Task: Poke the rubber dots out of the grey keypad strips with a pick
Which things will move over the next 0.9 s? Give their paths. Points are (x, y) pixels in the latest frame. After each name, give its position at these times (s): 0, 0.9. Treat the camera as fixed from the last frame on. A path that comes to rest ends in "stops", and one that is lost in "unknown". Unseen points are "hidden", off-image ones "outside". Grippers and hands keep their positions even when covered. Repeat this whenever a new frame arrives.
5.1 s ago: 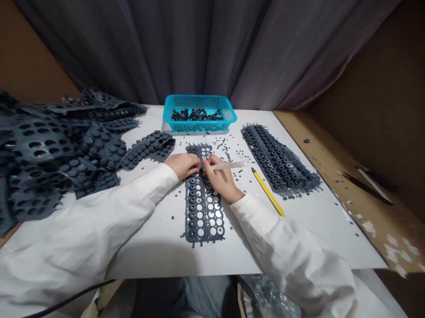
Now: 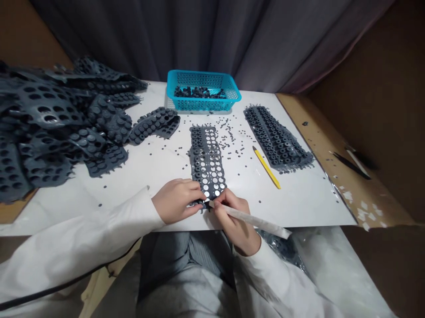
white pick tool: (251, 219) (241, 230)

